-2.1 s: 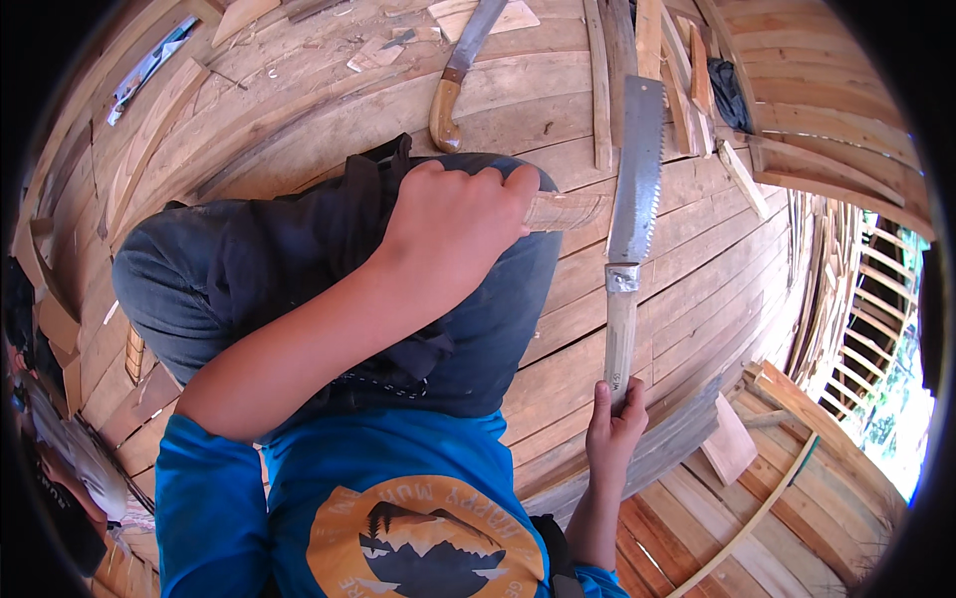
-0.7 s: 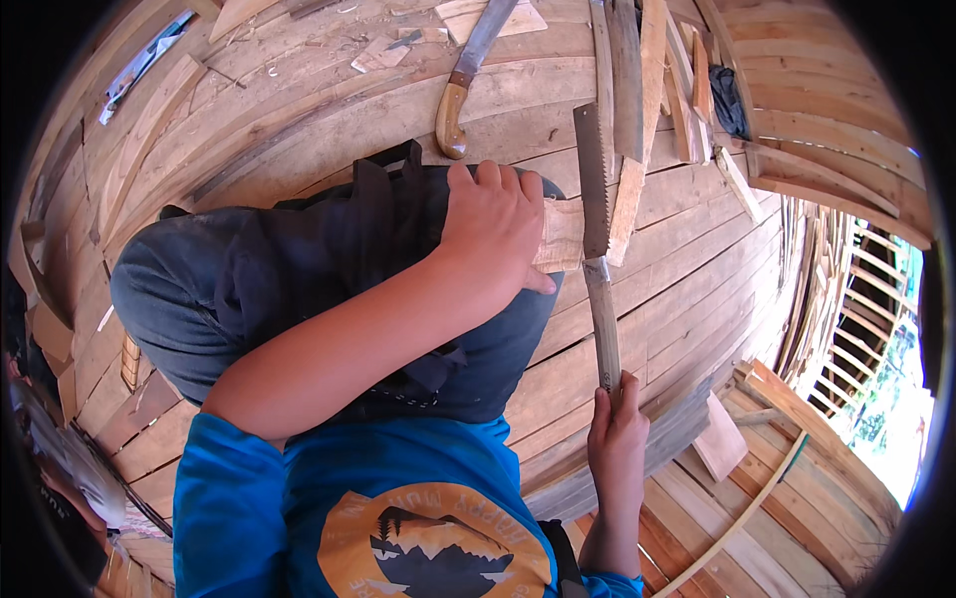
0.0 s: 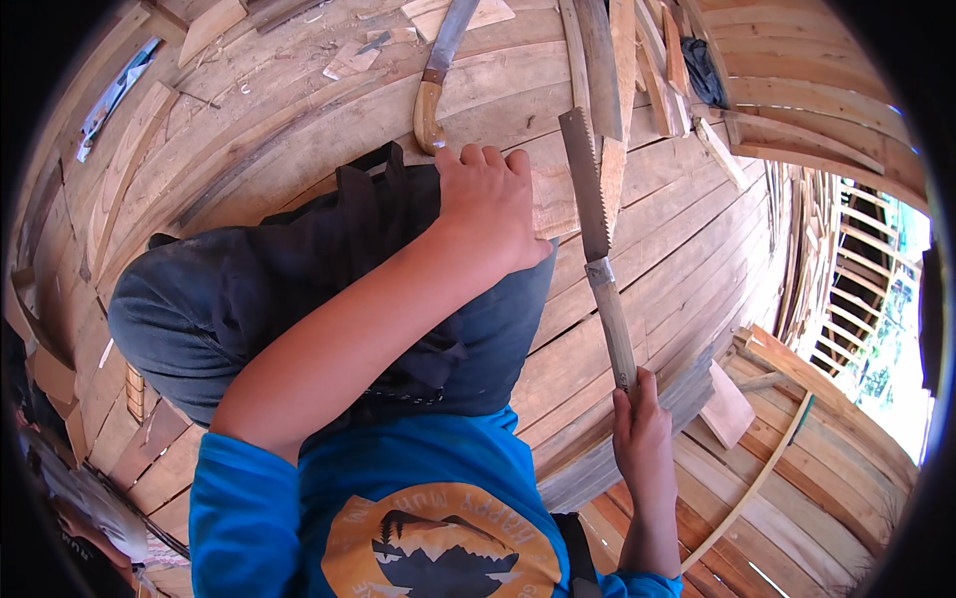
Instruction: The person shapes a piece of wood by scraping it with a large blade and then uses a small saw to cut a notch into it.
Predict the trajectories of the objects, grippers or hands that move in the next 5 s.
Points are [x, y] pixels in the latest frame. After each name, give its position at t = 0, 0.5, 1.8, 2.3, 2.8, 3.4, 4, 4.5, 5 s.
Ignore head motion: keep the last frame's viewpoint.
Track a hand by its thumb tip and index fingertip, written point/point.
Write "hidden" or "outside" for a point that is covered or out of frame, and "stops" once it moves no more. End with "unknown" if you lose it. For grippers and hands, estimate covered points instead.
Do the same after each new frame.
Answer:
hand saw with long wooden handle: [599, 266] [590, 268] [577, 271] [579, 267] [580, 266] [588, 252] [591, 268] [587, 251] [581, 246]
small flat piece of wood: [542, 206] [535, 206] [520, 197] [519, 196] [513, 179] [521, 178] [517, 172] [515, 192] [517, 180]
left hand: [538, 247]/[501, 172] [524, 248]/[502, 163] [510, 236]/[485, 170] [510, 235]/[482, 166] [510, 220]/[475, 159] [533, 216]/[501, 179] [522, 217]/[474, 147] [506, 226]/[474, 159] [509, 220]/[469, 151]
right hand: [619, 394]/[631, 374] [619, 391]/[629, 372] [573, 383]/[586, 366] [583, 381]/[593, 367] [577, 372]/[585, 360] [584, 370]/[590, 358] [588, 381]/[596, 369] [598, 366]/[606, 354] [577, 362]/[585, 351]

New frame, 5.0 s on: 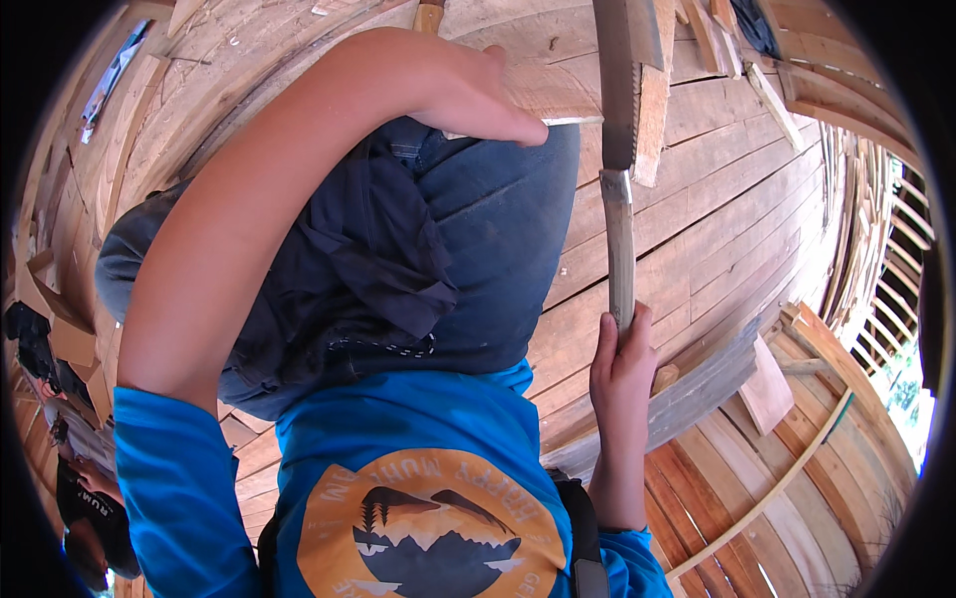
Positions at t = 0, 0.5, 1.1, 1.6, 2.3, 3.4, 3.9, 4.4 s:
hand saw with long wooden handle: [615, 178] [611, 168] [624, 200] [635, 162] [707, 240] [617, 206] [627, 191] [631, 202]
small flat piece of wood: [527, 91] [526, 84] [527, 81] [525, 79] [507, 99] [507, 99] [513, 93] [519, 96]
left hand: [516, 135]/[471, 64] [520, 130]/[476, 54] [549, 105]/[499, 87] [522, 107]/[451, 108] [501, 145]/[447, 75] [532, 144]/[457, 77] [533, 140]/[463, 71] [556, 133]/[464, 82]
right hand: [606, 318]/[617, 306] [592, 306]/[607, 291] [602, 321]/[616, 305] [627, 315]/[641, 299] [614, 337]/[609, 321] [602, 301]/[597, 300] [614, 312]/[614, 311] [616, 323]/[615, 332]

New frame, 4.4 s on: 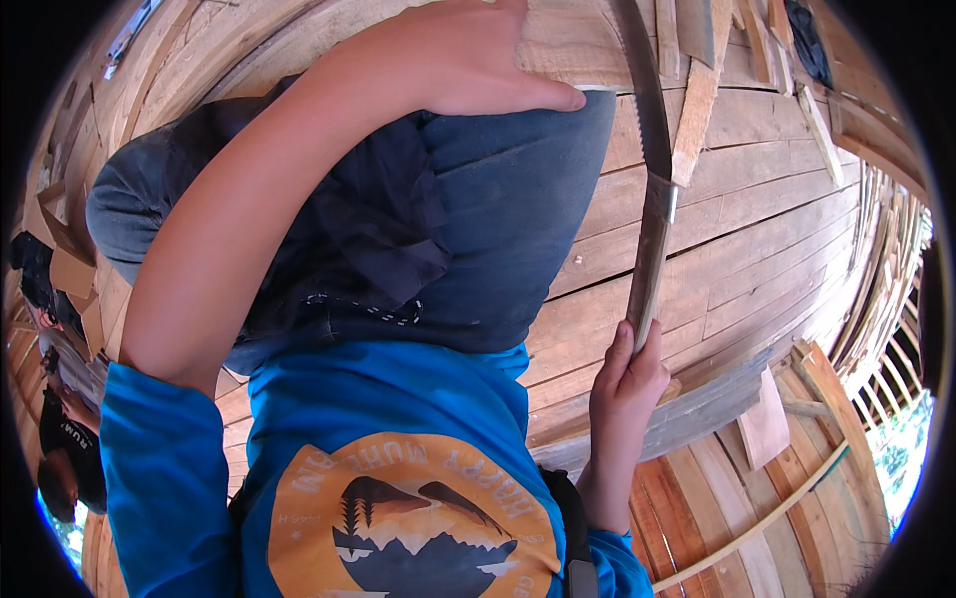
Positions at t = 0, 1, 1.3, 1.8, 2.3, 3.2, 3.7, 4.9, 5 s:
hand saw with long wooden handle: [660, 190] [662, 213] [656, 217] [638, 226] [656, 197] [663, 186] [673, 138] [649, 144] [655, 141]
small flat piece of wood: [542, 48] [540, 42] [540, 42] [532, 40] [533, 31] [548, 44] stops
left hand: [580, 89]/[483, 31] [570, 83]/[478, 4] [577, 85]/[485, 22] [561, 85]/[478, 16] [564, 67]/outside [568, 81]/outside [561, 78]/outside [580, 93]/[488, 17] [584, 89]/[491, 17]
right hand: [625, 321]/[623, 331] [621, 342]/[621, 345] [620, 334]/[617, 339] [605, 336]/[606, 339] [624, 327]/[623, 333] [626, 325]/[626, 328] [632, 286]/[632, 291] [613, 291]/[610, 304] [618, 290]/[618, 301]

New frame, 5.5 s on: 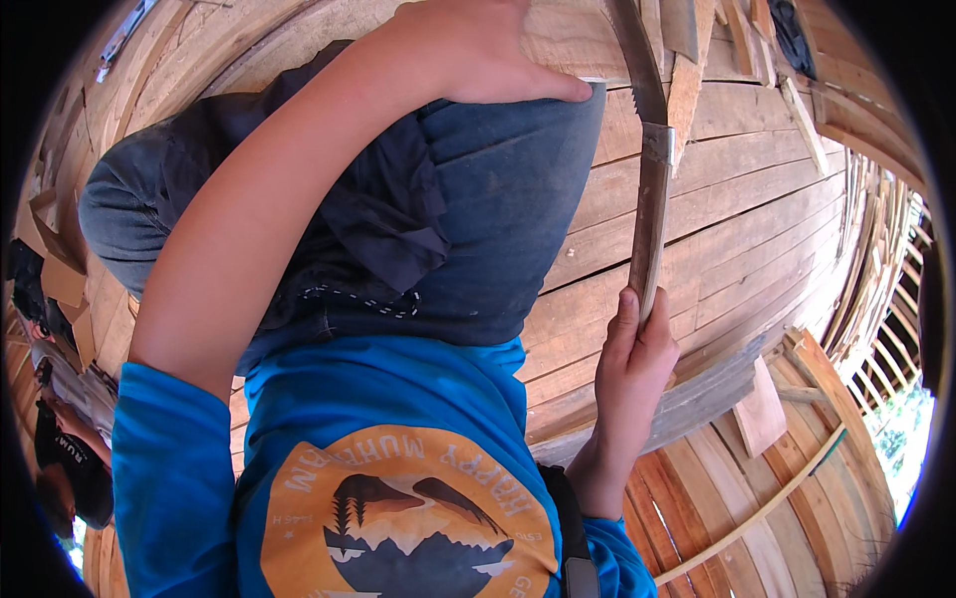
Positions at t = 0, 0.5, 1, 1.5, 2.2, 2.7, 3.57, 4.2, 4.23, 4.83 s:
hand saw with long wooden handle: [657, 136] [745, 201] [658, 262] [649, 257] [686, 235] [697, 228] [745, 126] [653, 137] [653, 136] [674, 146]
small flat piece of wood: [548, 42] [540, 17] [545, 22] [545, 20] [534, 21] [532, 18] [531, 42] [550, 45] [549, 44] [587, 45]
left hand: [582, 82]/[490, 14] [569, 57]/[491, 11] [559, 65]/[491, 4] [572, 59]/[487, 9] [568, 58]/[478, 14] [570, 55]/[478, 8] [536, 98]/[479, 21] [564, 91]/[488, 21] [564, 91]/[492, 18] [585, 85]/[533, 7]
right hand: [628, 290]/[627, 293] [672, 310]/[654, 318] [613, 341]/[604, 350] [608, 338]/[600, 346] [649, 338]/[644, 347] [669, 334]/[659, 347] [694, 260]/[674, 279] [637, 263]/[634, 284] [636, 267]/[633, 288] [635, 207]/[614, 225]

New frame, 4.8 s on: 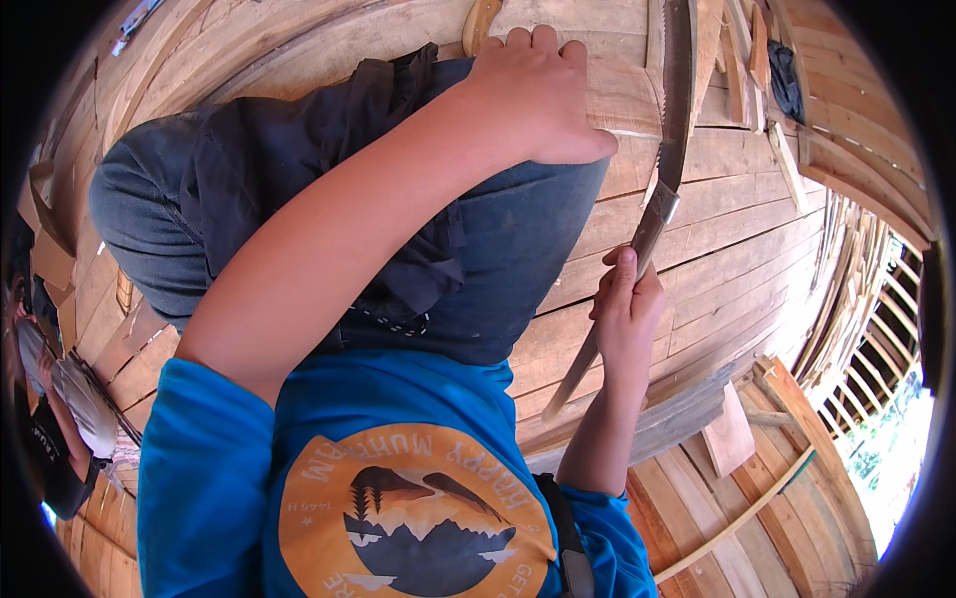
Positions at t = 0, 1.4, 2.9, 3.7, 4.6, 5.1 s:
hand saw with long wooden handle: [665, 197] [657, 236] [650, 234] [660, 257] [705, 250] [645, 169]
small flat piece of wood: [600, 100] [590, 105] [576, 98] [571, 92] stops
left hand: [594, 138]/[556, 56] [589, 136]/[545, 56] [591, 140]/[527, 60] [592, 137]/[524, 57] [576, 147]/[518, 59] [577, 152]/[517, 67]
right hand: [626, 250]/[604, 264] [625, 291]/[615, 304] [617, 293]/[604, 322] [632, 313]/[623, 340] [654, 309]/[635, 333] [620, 234]/[615, 262]

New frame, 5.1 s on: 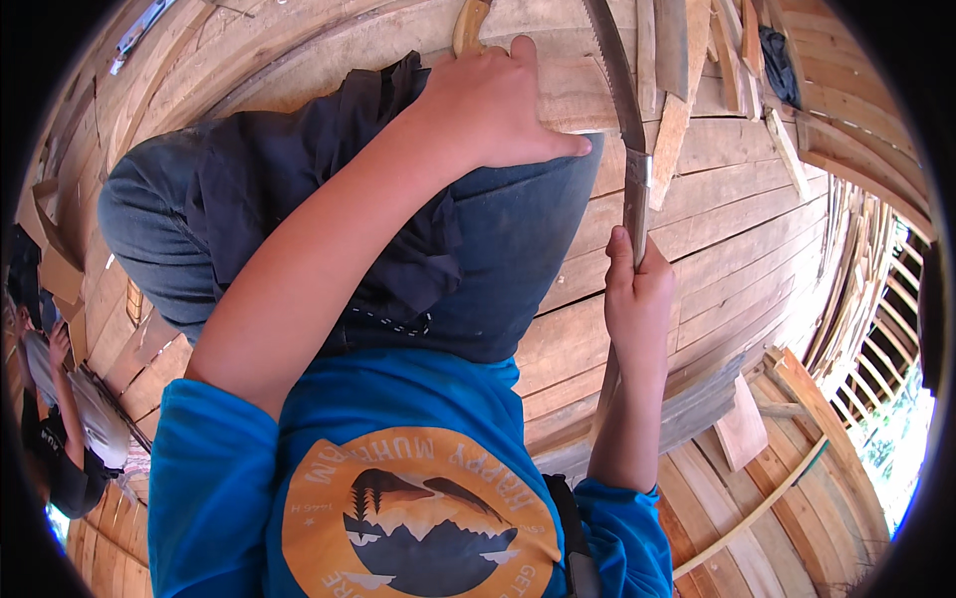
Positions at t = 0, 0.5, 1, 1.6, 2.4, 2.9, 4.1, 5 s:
hand saw with long wooden handle: [638, 161] [632, 244] [611, 378] [649, 202] [655, 251] [650, 280] [641, 220] [651, 255]
small flat piece of wood: [554, 94] [558, 112] [534, 52] [550, 97] [549, 100] [554, 107] [550, 93] [544, 84]
left hand: [570, 149]/[507, 69] [564, 154]/[510, 68] [579, 86]/[481, 39] [561, 151]/[496, 67] [566, 147]/[503, 72] [568, 146]/[506, 73] [567, 146]/[503, 69] [574, 146]/[500, 67]
right hand: [616, 228]/[613, 256] [603, 309]/[597, 330] [586, 418]/[578, 433] [622, 268]/[615, 285] [632, 311]/[626, 330] [620, 336]/[616, 350] [614, 283]/[614, 302] [628, 312]/[622, 327]

